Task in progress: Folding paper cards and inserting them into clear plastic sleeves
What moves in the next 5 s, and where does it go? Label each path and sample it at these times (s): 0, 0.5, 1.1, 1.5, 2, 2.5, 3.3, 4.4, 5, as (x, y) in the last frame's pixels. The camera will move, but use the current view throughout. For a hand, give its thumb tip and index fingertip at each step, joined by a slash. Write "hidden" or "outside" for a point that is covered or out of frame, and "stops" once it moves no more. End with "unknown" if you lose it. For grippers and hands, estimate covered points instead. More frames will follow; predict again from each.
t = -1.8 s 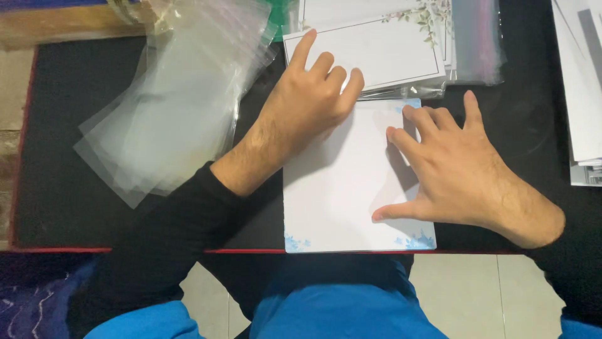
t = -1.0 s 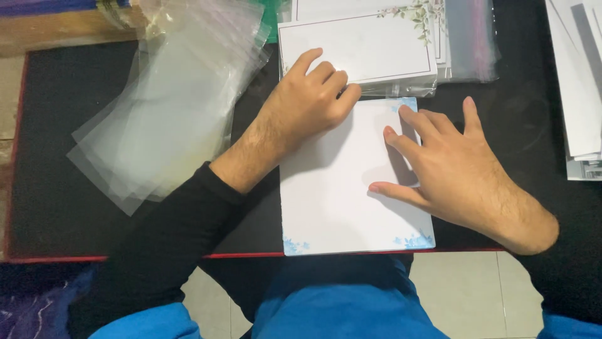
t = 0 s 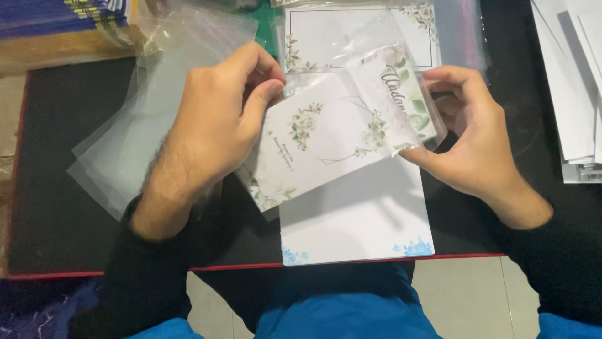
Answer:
floral folded invitation card: (334, 129) (316, 149) (310, 188) (306, 196) (293, 190) (284, 178) (291, 179) (333, 154) hidden
clear plastic sleeve: (337, 122) (316, 143) (310, 179) (307, 189) (312, 188) (302, 176) (298, 175) (326, 159) (203, 128)
left hand: (275, 84)/(279, 83) (283, 108)/(284, 112) (326, 162)/(344, 121) (317, 183)/(343, 143) (301, 176)/(326, 145) (288, 163)/(311, 137) (294, 160)/(315, 140) (304, 158)/(317, 123) (198, 106)/(196, 81)
right hand: (397, 147)/(426, 79) (388, 158)/(392, 84) (377, 144)/(388, 80) (379, 148)/(378, 144) (388, 167)/(394, 119) (394, 139)/(397, 104) (388, 147)/(411, 104) (415, 134)/(416, 133) unknown

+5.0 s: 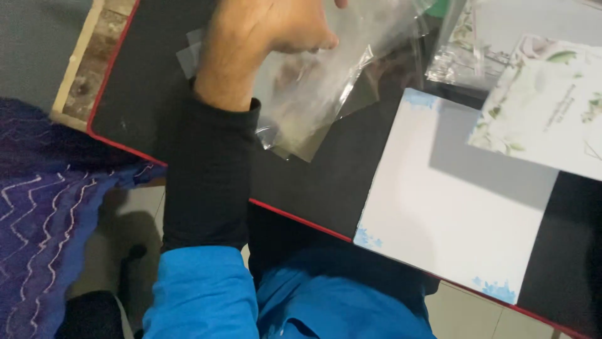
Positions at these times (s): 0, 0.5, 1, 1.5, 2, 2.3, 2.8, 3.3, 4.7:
floral folded invitation card: hidden hidden (488, 192) (524, 174) (560, 196) (550, 206) (506, 198) (461, 206) (455, 198)
clear plastic sleeve: (325, 71) (316, 64) (307, 58) stops

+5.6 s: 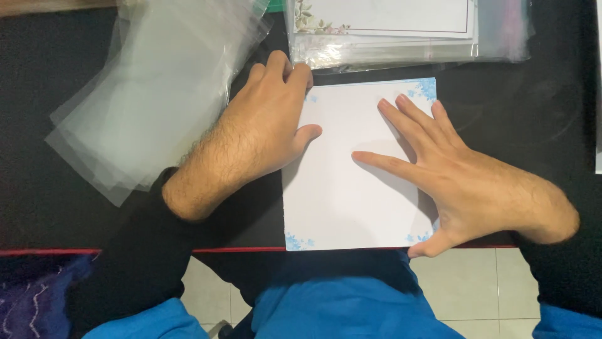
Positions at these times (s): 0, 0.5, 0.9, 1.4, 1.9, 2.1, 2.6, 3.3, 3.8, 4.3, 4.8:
left hand: (316, 133)/(302, 86) (358, 123)/(344, 80) (355, 112)/(350, 82) (349, 142)/(357, 87) (321, 256)/(346, 166) (318, 258)/(334, 174) (365, 218)/(353, 148) (372, 224)/(349, 151) (354, 190)/(349, 152) (370, 191)/(360, 142) (381, 244)/(360, 198)
right hand: (407, 263)/(356, 153) (406, 263)/(355, 154) (412, 259)/(355, 154) (409, 260)/(357, 155) (407, 261)/(360, 154) (404, 260)/(357, 152) (403, 261)/(357, 153) (350, 230)/(353, 151) (356, 219)/(357, 149) (369, 208)/(358, 140) (361, 164)/(353, 102)

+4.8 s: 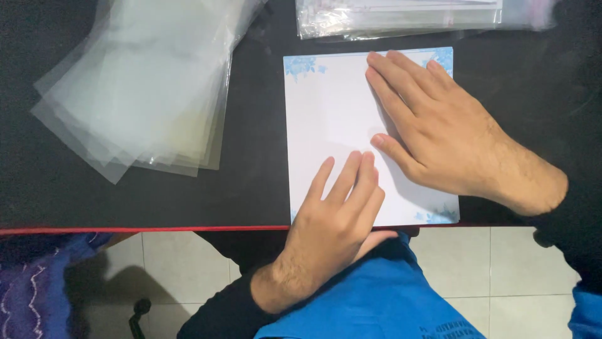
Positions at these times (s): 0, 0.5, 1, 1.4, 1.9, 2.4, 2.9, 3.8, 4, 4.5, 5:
floral folded invitation card: (400, 3) (400, 3) (400, 3) (400, 3) (400, 3) outside outside (326, 24) (295, 77) (306, 88) (295, 90)
clear plastic sleeve: (419, 8) (419, 8) (419, 8) (419, 8) (419, 8) outside outside (365, 15) (326, 77) (333, 87) (323, 89)
left hand: (395, 225)/(373, 178) (376, 218)/(368, 236) (391, 235)/(375, 212) (374, 40)/outside (369, 33)/outside (376, 3)/outside (369, 3)/(356, 11) outside (247, 29)/(265, 33) (267, 64)/(280, 50) (263, 64)/(273, 44)
right hand: (375, 142)/(369, 74) (369, 127)/(369, 61) (364, 135)/(373, 62) (357, 146)/(375, 62) (356, 143)/(374, 59) (358, 143)/(375, 61) (358, 142)/(374, 61) (526, 11)/outside (475, 24)/(465, 30) (471, 25)/(468, 30) (503, 31)/(439, 47)

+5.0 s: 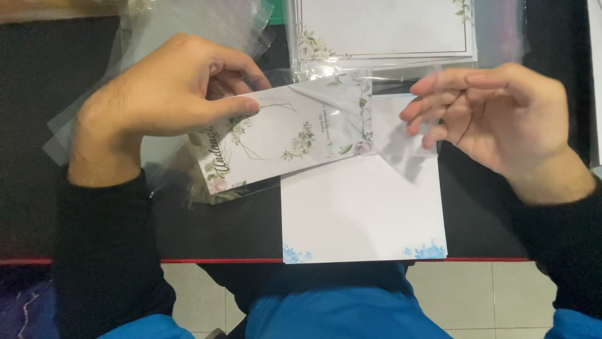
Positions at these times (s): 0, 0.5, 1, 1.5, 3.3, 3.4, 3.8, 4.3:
floral folded invitation card: (284, 132) (299, 132) (305, 134) (310, 137) hidden (377, 122) (380, 113) (401, 181)
clear plastic sleeve: (310, 130) (326, 129) (329, 128) (332, 131) (205, 109) (201, 92) stops
left hand: (255, 109)/(265, 91) (265, 116)/(279, 99) (267, 122)/(281, 100) (272, 118)/(284, 98) (253, 72)/(225, 56) (311, 147)/(291, 65) (326, 183)/(330, 67) (313, 154)/(375, 128)
right hand: (467, 84)/(413, 95) (407, 121)/(399, 107) (405, 115)/(406, 109) (399, 128)/(398, 124) unknown

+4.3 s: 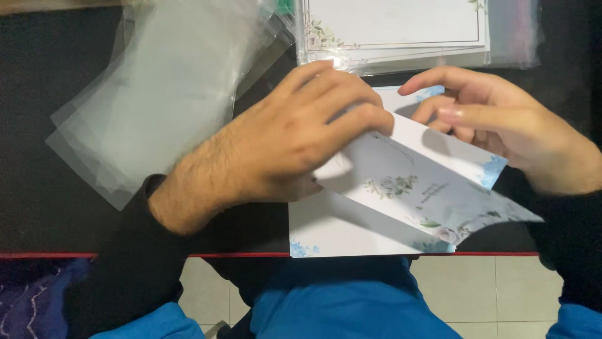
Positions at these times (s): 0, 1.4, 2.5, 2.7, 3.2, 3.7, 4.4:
floral folded invitation card: (409, 179) (375, 169) (371, 170) stops
left hand: (318, 150)/(384, 125) (334, 153)/(333, 91) (335, 154)/(333, 92) (334, 153)/(332, 90) (372, 197)/(399, 129) (395, 221)/(394, 105) (379, 219)/(400, 125)
right hand: (446, 119)/(403, 95) (428, 194)/(441, 112) (399, 267)/(401, 194) (400, 268)/(401, 195) (397, 266)/(398, 199) (397, 242)/(401, 198) (350, 257)/(367, 167)

